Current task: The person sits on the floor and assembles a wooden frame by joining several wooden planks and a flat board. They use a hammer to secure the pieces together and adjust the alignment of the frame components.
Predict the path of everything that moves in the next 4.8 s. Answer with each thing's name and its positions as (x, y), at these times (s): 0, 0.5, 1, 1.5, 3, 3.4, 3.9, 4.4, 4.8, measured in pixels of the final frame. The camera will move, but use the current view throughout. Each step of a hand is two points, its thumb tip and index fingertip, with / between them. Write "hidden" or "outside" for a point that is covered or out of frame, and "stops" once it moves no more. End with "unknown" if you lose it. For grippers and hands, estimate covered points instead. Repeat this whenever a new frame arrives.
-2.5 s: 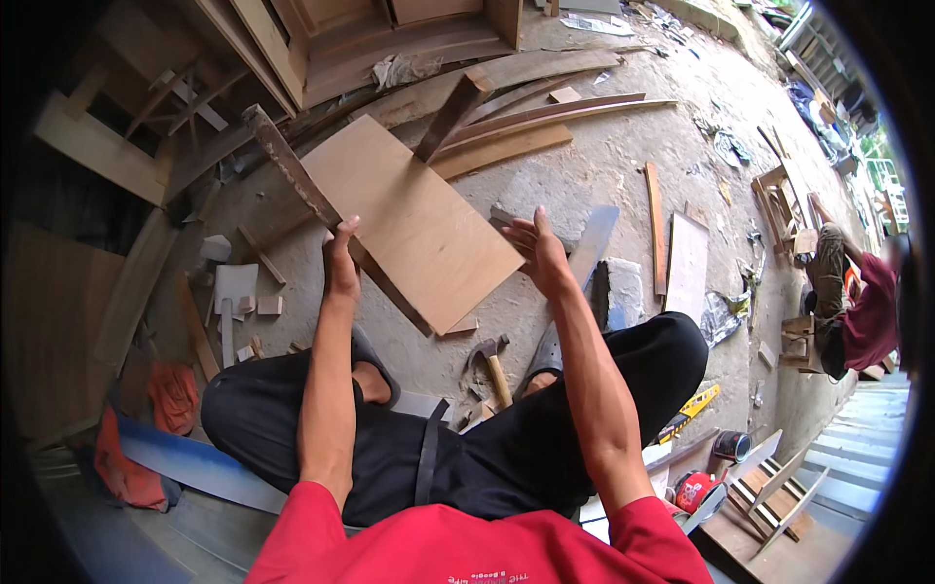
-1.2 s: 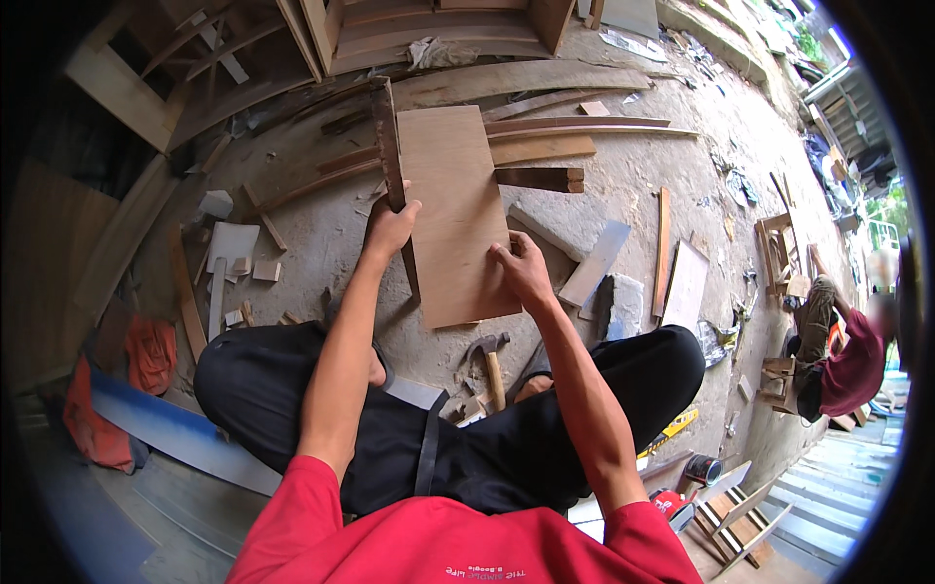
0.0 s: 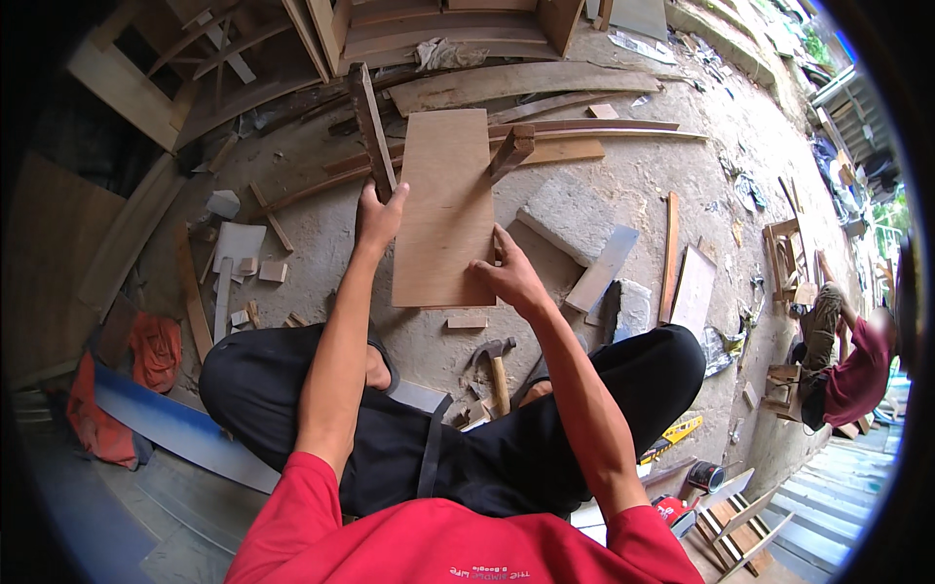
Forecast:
wooden frame of plywood boards and dark rails: (443, 209) (453, 212) (466, 216) (449, 213) (464, 219) stops
left hand: (406, 184)/(396, 183) (412, 185)/(401, 179) (431, 199)/(419, 191) (415, 232)/(408, 238) (412, 229)/(406, 201) (421, 225)/(407, 197) (481, 215)/(478, 187) (481, 215)/(480, 187) (469, 238)/(439, 208)
right hand: (474, 264)/(491, 225) (488, 261)/(511, 233) (542, 197)/(545, 180) (502, 184)/(514, 150) (514, 182)/(529, 171) (513, 179)/(528, 167) (529, 186)/(542, 174) (534, 192)/(538, 178) (540, 195)/(542, 189)

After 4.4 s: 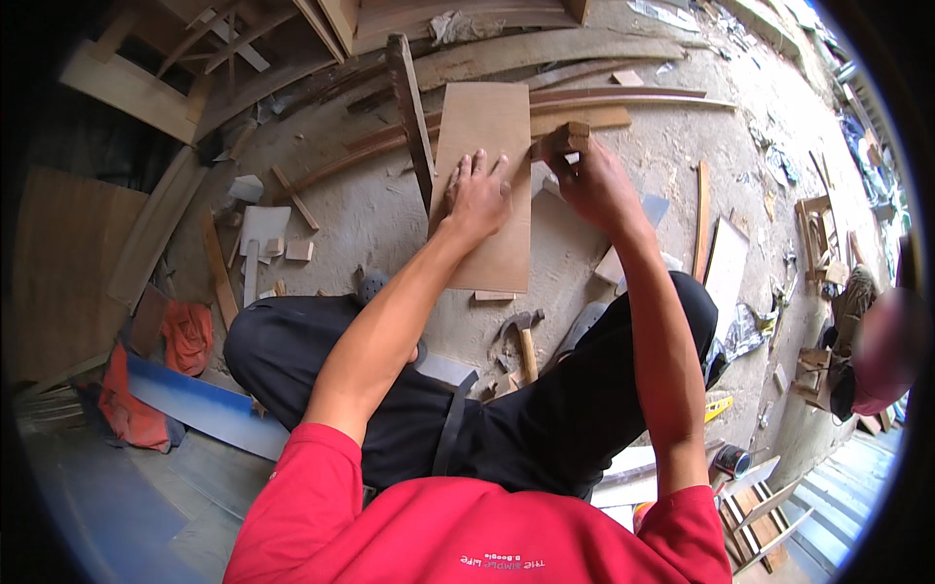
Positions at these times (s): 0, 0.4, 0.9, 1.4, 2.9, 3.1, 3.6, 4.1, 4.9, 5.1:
wooden frame of plywood boards and dark rails: (482, 187) (484, 185) (484, 188) (481, 187) (465, 186) (439, 184) (439, 193) (466, 204) (478, 225) (482, 229)
left hand: (504, 184)/(501, 156) (492, 208)/(460, 179) (489, 208)/(459, 182) (484, 205)/(455, 181) (376, 111)/(401, 136) (363, 94)/(379, 134) (407, 92)/(397, 118) (371, 93)/(382, 129) (370, 186)/(359, 179) (383, 245)/(359, 242)
right hand: (553, 158)/(558, 143) (560, 161)/(562, 155) (557, 160)/(561, 152) (549, 156)/(556, 144) (494, 226)/(529, 191) (462, 244)/(492, 217) (478, 246)/(499, 212) (497, 239)/(516, 220) (498, 238)/(520, 240) (505, 241)/(526, 244)

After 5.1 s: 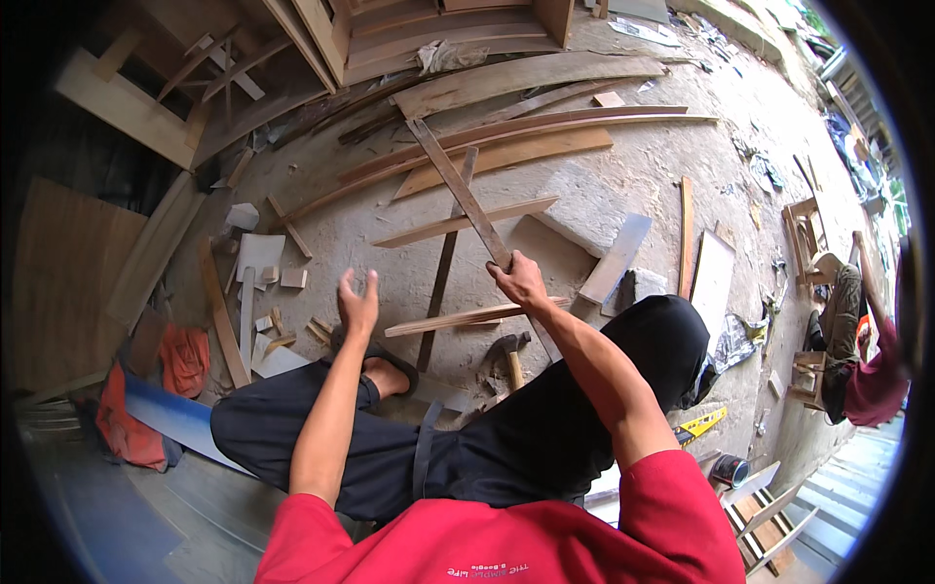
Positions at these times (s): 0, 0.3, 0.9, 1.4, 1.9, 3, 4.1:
left hand: (372, 273)/(351, 269) (413, 313)/(406, 326) (402, 299)/(405, 304) (398, 303)/(401, 304) (393, 306)/(395, 308) (396, 279)/(396, 282) (453, 287)/(450, 299)
right hand: (489, 266)/(510, 269) (501, 271)/(521, 273) (498, 271)/(518, 273) (497, 273)/(514, 275) (494, 266)/(507, 263) (498, 268)/(513, 262) (549, 310)/(558, 312)

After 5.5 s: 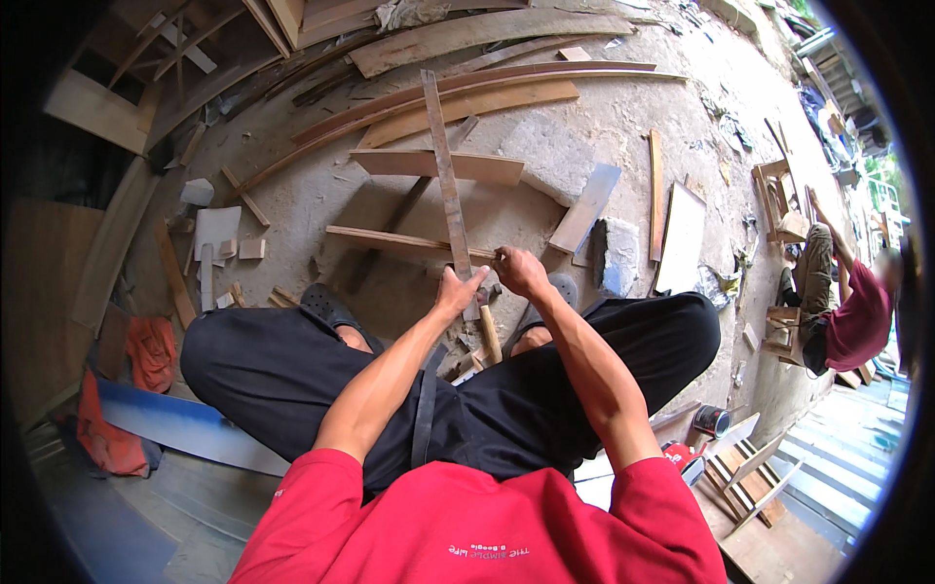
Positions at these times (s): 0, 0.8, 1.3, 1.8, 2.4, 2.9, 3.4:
wooden frame of plywood boards and dark rails: (431, 201) (439, 204) (439, 208) (440, 212) (437, 212) (438, 209) (452, 213)
left hand: (489, 270)/(472, 277) (475, 273)/(461, 267) (372, 213)/(356, 192) (381, 194)/(361, 172) (356, 203)/(348, 196) (350, 235)/(349, 230) (377, 256)/(380, 252)
right hand: (496, 263)/(500, 258) (502, 277)/(513, 261) (499, 286)/(517, 266) (497, 289)/(514, 267) (500, 285)/(512, 276) (500, 261)/(496, 268) (497, 257)/(513, 296)

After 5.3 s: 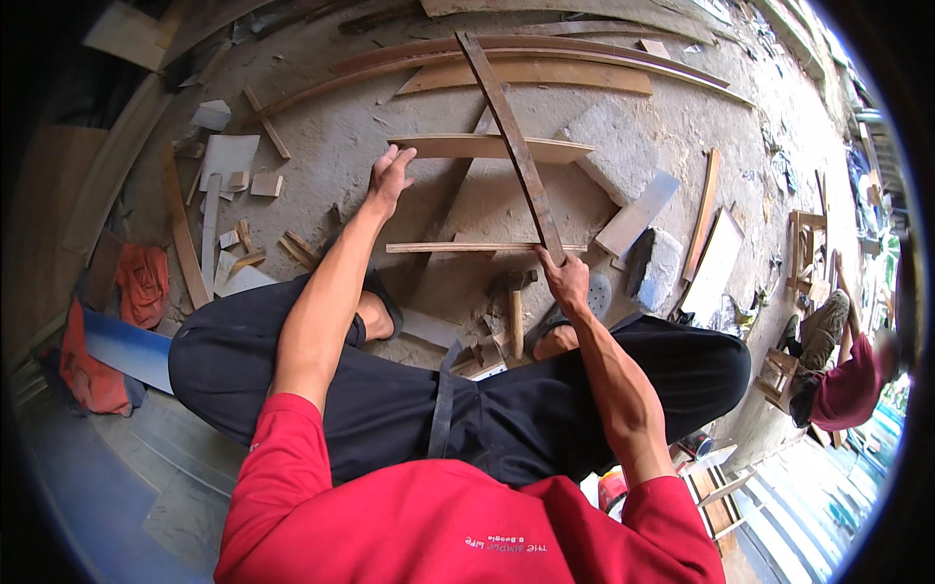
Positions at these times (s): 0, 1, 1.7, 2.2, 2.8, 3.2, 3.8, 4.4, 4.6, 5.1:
wooden frame of plywood boards and dark rails: (492, 193) (489, 182) (501, 181) (505, 181) (494, 176) (487, 166) (499, 173) (494, 176) (490, 164) (486, 158)
left hand: (415, 151)/(394, 149) (417, 182)/(379, 161) (483, 204)/(461, 162) (499, 244)/(498, 202) (429, 244)/(434, 224) (406, 223)/(416, 210) (483, 228)/(479, 207) (552, 229)/(548, 209) (555, 246)/(558, 223) (555, 259)/(555, 235)
right hand: (539, 250)/(554, 263) (531, 238)/(551, 255) (543, 265)/(567, 269) (532, 280)/(563, 267) (538, 274)/(556, 264) (527, 268)/(539, 262) (499, 235)/(520, 223) (550, 293)/(564, 287) (560, 339)/(571, 336) (551, 375)/(558, 377)

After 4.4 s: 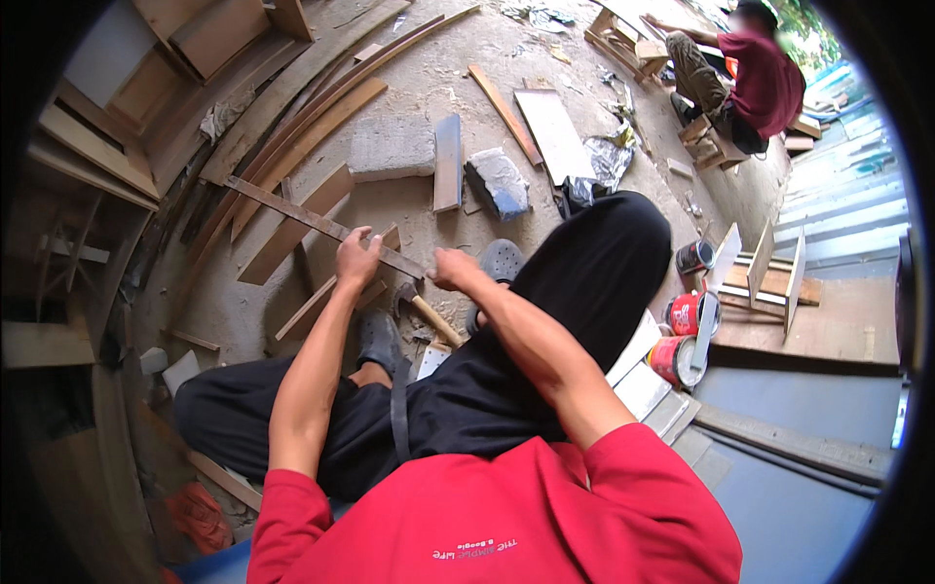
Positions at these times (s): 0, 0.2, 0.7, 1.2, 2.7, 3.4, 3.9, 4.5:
claw hammer with wooden handle: (428, 312) (428, 312) (428, 312) (424, 308) (485, 264) (505, 258) stops
left hand: (378, 237)/(368, 229) (399, 245)/(389, 229) (414, 253)/(402, 238) (417, 271)/(404, 247) (423, 283)/(404, 242) (429, 252)/(388, 224) (406, 237)/(389, 226) (407, 238)/(393, 228)
right hand: (430, 276)/(441, 263) (475, 298)/(485, 289) (505, 329)/(516, 325) (444, 336)/(450, 329) (494, 288)/(505, 281) (526, 276)/(534, 271) (536, 207)/(544, 205) (522, 170)/(535, 165)

